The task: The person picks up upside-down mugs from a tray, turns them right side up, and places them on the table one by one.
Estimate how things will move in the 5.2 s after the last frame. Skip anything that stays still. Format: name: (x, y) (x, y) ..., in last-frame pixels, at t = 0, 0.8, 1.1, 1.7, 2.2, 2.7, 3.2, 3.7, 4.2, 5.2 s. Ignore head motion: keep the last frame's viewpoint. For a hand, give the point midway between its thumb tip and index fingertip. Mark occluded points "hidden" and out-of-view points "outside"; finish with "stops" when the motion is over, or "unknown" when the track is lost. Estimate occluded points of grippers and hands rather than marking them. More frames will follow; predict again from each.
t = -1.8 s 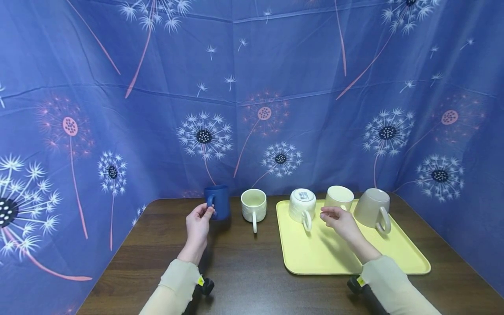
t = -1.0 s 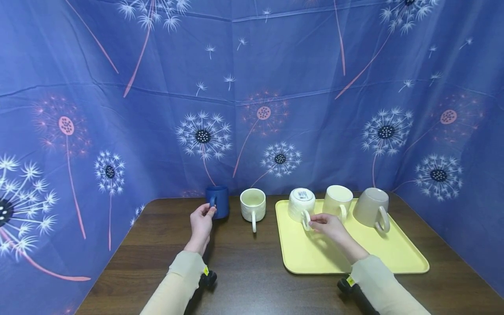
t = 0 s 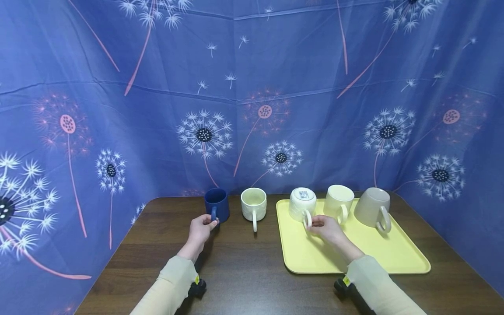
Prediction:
white embossed mug: (302, 205) (303, 206) (304, 207) (304, 208) (304, 211) (304, 215) (304, 222) (304, 227) (297, 232) (286, 247)
left hand: (221, 223) (218, 222) (217, 223) (218, 222) (230, 222) (241, 222) (250, 218) (255, 214) (265, 212) (286, 220)
right hand: (314, 228) (316, 230) (317, 227) (317, 222) (318, 216) (320, 213) (319, 212) (319, 214) (314, 217) (300, 229)

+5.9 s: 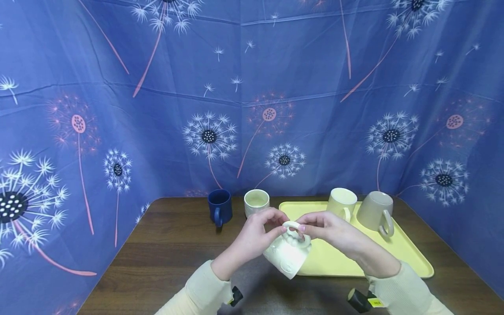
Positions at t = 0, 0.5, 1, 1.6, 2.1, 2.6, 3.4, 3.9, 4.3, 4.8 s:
white embossed mug: (287, 250) (284, 251) (283, 250) (281, 249) (284, 250) (288, 252) (298, 256) (298, 258) (298, 261) (299, 263)
left hand: (292, 228) (287, 228) (282, 227) (278, 226) (279, 229) (280, 232) (283, 243) (282, 241) (287, 247) (290, 251)
right hand: (302, 233) (296, 233) (294, 228) (297, 229) (299, 231) (300, 231) (299, 232) (297, 237) (295, 240) (295, 243)

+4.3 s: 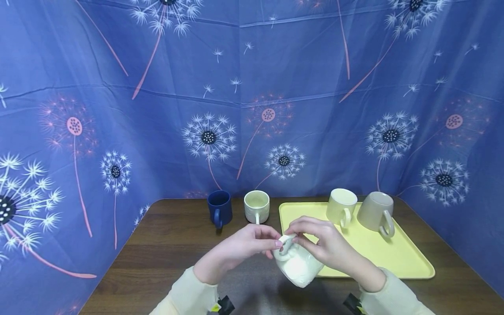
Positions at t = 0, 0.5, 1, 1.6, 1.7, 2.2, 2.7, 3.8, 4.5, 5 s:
white embossed mug: (298, 262) (299, 264) (299, 264) (296, 253) (294, 245) (276, 224) (255, 212) (210, 193) (189, 194) (188, 201)
left hand: (287, 248) (290, 252) (290, 255) (286, 253) (283, 250) (266, 237) (249, 227) (207, 210) (188, 209) (187, 210)
right hand: (295, 241) (295, 243) (294, 245) (294, 236) (296, 230) (313, 207) (327, 200) (349, 201) (356, 213) (355, 221)

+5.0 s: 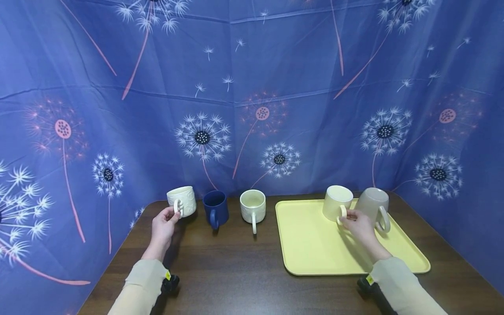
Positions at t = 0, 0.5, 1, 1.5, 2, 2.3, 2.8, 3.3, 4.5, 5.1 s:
plain cream mug: (337, 203) (337, 203) (337, 205) (339, 207) (339, 208) (340, 210) (340, 214) (338, 218) (332, 228) (326, 231)
left hand: (182, 212) (183, 215) (182, 224) (180, 231) (179, 232) (175, 231) (176, 230) (187, 226) (205, 225) (217, 226)

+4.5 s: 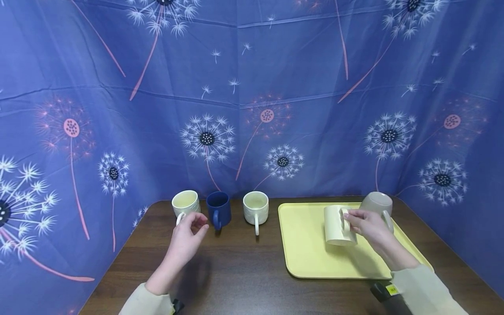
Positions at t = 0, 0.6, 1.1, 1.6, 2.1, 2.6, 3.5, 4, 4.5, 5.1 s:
plain cream mug: (339, 225) (336, 225) (330, 225) (323, 230) (313, 236) (305, 247) (299, 262) (296, 264) (290, 260) (285, 251)
left hand: (209, 225) (221, 226) (233, 224) (249, 224) (268, 225) (283, 229) (298, 240) (296, 241) (290, 238) (281, 231)
right hand: (351, 216) (347, 214) (342, 214) (336, 218) (326, 224) (316, 231) (305, 244) (302, 246) (301, 240) (302, 234)

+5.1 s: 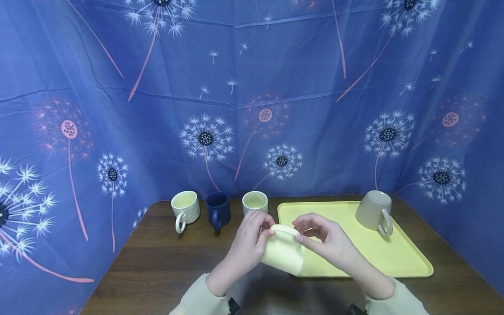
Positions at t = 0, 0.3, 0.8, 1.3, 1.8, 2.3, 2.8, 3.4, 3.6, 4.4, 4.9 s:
plain cream mug: (283, 250) (282, 248) (283, 248) (285, 250) (289, 254) (294, 260) (296, 264) (296, 268) (296, 269) stops
left hand: (279, 231) (276, 229) (277, 229) (276, 233) (276, 239) (279, 249) (281, 252) (287, 255) (288, 259) stops
right hand: (301, 233) (299, 235) (298, 235) (298, 234) (296, 235) (295, 241) (294, 243) (292, 250) (292, 252) stops

